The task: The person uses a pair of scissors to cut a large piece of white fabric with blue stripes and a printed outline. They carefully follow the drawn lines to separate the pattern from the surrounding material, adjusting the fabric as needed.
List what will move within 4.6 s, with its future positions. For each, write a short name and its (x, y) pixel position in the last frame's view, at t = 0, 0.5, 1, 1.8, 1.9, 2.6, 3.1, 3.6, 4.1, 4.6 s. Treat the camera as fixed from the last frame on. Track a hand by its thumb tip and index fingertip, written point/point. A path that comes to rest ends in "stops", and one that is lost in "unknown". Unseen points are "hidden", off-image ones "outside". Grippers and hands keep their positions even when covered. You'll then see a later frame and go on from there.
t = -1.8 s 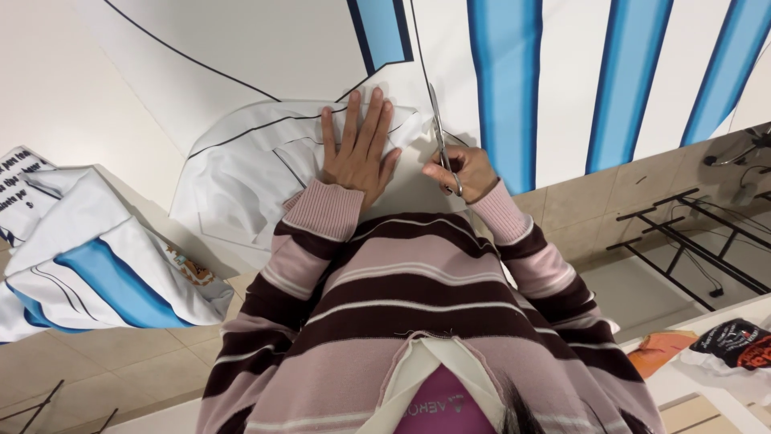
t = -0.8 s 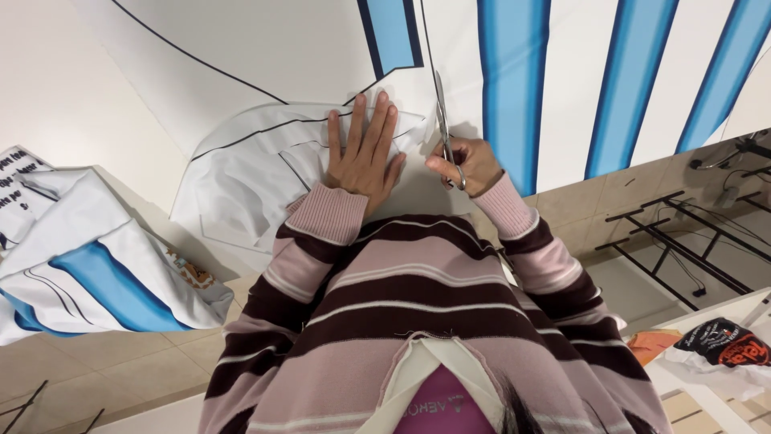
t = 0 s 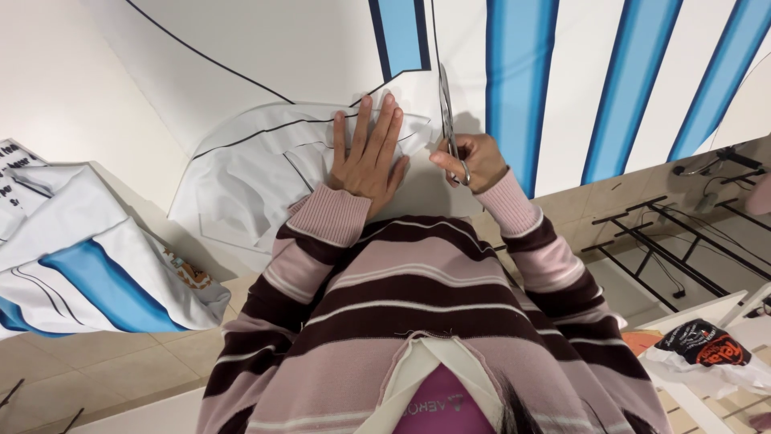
metal scissors: (449, 130) (452, 114) (452, 110) (450, 89) (450, 88) (451, 61) (455, 52) (454, 36) (453, 24) (453, 7)
large white fabric with blue stripes: (481, 88) (483, 86) (482, 83) (482, 80) (482, 79) (488, 76) stops
right hand: (432, 157)/(443, 166) (430, 141)/(445, 151) (434, 137)/(444, 148) (429, 116)/(443, 129) (430, 117)/(445, 130) (430, 90)/(443, 109) (437, 80)/(438, 93) (433, 62)/(445, 86) (434, 53)/(442, 78) (430, 29)/(446, 66)

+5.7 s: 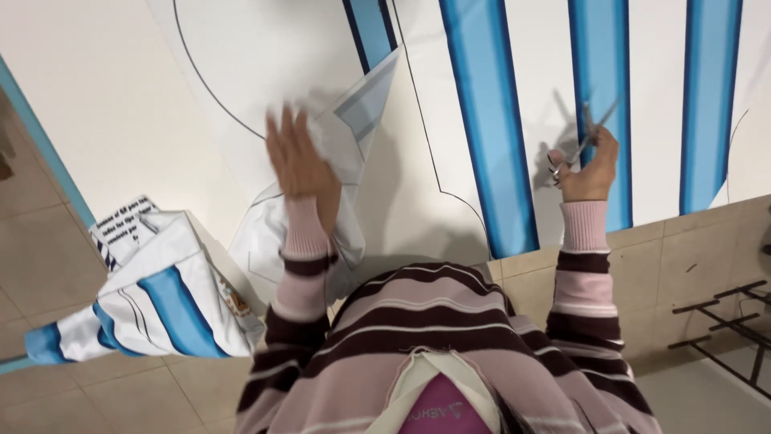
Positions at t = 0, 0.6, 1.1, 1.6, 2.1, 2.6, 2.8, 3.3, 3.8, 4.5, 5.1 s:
metal scissors: (582, 145) (595, 199) (445, 203) (431, 172) (432, 164) (432, 162) (428, 152) (428, 144) (427, 144) (423, 124) (422, 120)
large white fabric with blue stripes: (470, 121) (466, 119) (469, 135) (463, 127) (456, 120) (455, 118) (456, 117) (455, 115) stops
left hand: (313, 151)/(297, 113) (337, 191)/(309, 151) (396, 172)/(390, 147) (389, 175)/(396, 159) (389, 172)/(395, 156) stops
right hand: (554, 156)/(598, 127) (562, 206)/(613, 189) (440, 227)/(439, 214) (423, 187)/(427, 195) (419, 184)/(431, 191) (420, 183)/(434, 191) (417, 171)/(427, 182) (414, 164)/(431, 176) (414, 164)/(434, 178) (409, 144)/(423, 158) (408, 139)/(425, 154)

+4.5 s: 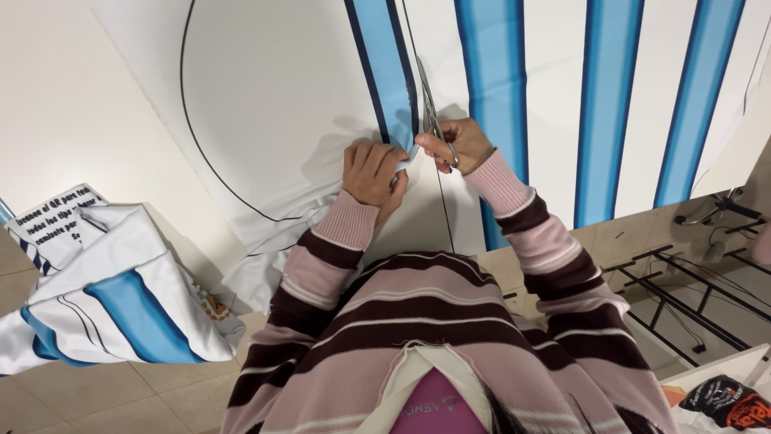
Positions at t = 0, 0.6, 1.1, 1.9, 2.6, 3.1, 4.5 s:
metal scissors: (432, 116) (431, 111) (426, 95) (424, 77) (423, 70) (417, 54) (419, 25)
large white fabric with blue stripes: (479, 106) (478, 106) (481, 106) (486, 100) (491, 95) (498, 97) (500, 95)
right hand: (417, 139)/(430, 153) (416, 133)/(433, 149) (410, 116)/(428, 135) (410, 97)/(424, 122) (405, 90)/(428, 112) (400, 70)/(414, 96) (398, 40)/(420, 72)

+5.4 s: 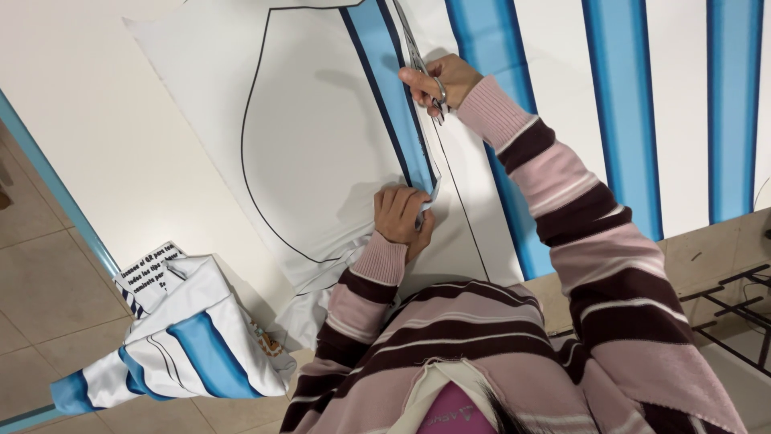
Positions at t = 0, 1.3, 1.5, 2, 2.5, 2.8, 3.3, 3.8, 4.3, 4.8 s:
metal scissors: (417, 60) (413, 43) (413, 42) (414, 24) (418, 16) (418, 34) (636, 175) (641, 122) outside outside
large white fabric with blue stripes: (516, 125) (515, 127) (515, 125) (517, 127) (519, 123) (519, 127) (538, 100) (532, 41) outside outside
left hand: (424, 209)/(426, 198) (422, 207)/(425, 197) (424, 208)/(426, 196) (424, 210)/(428, 198) (424, 207)/(428, 195) (394, 204)/(390, 188) (395, 40)/outside outside (259, 23)/outside (311, 127)/(277, 90)
right hand: (399, 75)/(423, 101) (390, 54)/(421, 79) (391, 55)/(421, 79) (387, 30)/(412, 62) (389, 25)/(417, 51) (391, 49)/(410, 68) (603, 167)/(655, 157) (608, 116)/(672, 107) outside outside

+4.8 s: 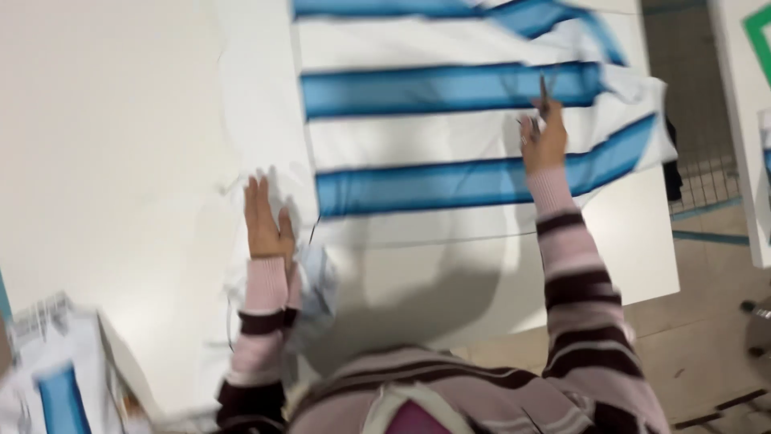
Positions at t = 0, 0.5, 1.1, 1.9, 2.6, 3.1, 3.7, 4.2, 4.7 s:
metal scissors: (542, 108) (532, 223) (561, 210) (518, 205) (480, 202) (483, 233) (540, 128) (535, 34) (569, 57)
large white fabric with blue stripes: (428, 102) (414, 140) (432, 177) (423, 106) (383, 127) (370, 150) (414, 130) (394, 134) (400, 77)
left hand: (280, 206)/(257, 175) (258, 296)/(223, 276) (319, 331)/(298, 295) (231, 76)/(210, 41) (196, 78)/(168, 51) (190, 143)/(157, 114) (274, 248)/(264, 224) (231, 62)/(207, 28) (266, 97)/(242, 53)
right hand: (523, 117)/(539, 100) (512, 225)/(540, 204) (541, 217)/(568, 202) (500, 206)/(526, 197) (464, 210)/(492, 190) (469, 239)/(496, 219) (520, 140)/(546, 121) (507, 48)/(538, 31) (545, 62)/(580, 41)

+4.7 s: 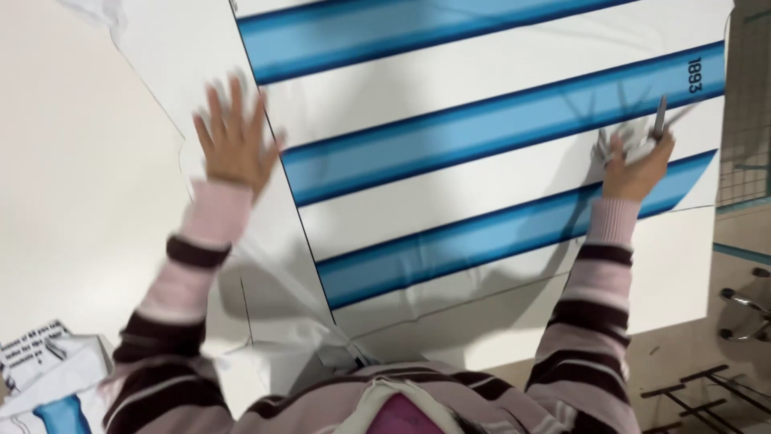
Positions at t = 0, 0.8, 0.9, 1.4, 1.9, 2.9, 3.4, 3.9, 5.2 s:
metal scissors: (644, 141) (524, 273) (533, 300) (409, 382) (408, 392) (405, 369) (404, 367) (407, 365) (399, 354)
large white fabric with blue stripes: (446, 139) (446, 238) (446, 256) (455, 266) (441, 279) (426, 277) stops
left hand: (285, 144)/(262, 93) (350, 342)/(333, 312) (343, 339)/(332, 308) (372, 367)/(376, 359) (349, 383)/(356, 373) (368, 371)/(369, 366) (370, 367)/(370, 363) (369, 368)/(369, 363) (365, 359)/(368, 348)
right hand: (613, 139)/(662, 126) (498, 281)/(540, 265) (503, 300)/(537, 290) (395, 398)/(401, 373) (403, 412)/(403, 406) (388, 382)/(400, 384) (390, 382)/(399, 388) (394, 382)/(405, 390) (387, 371)/(400, 380)

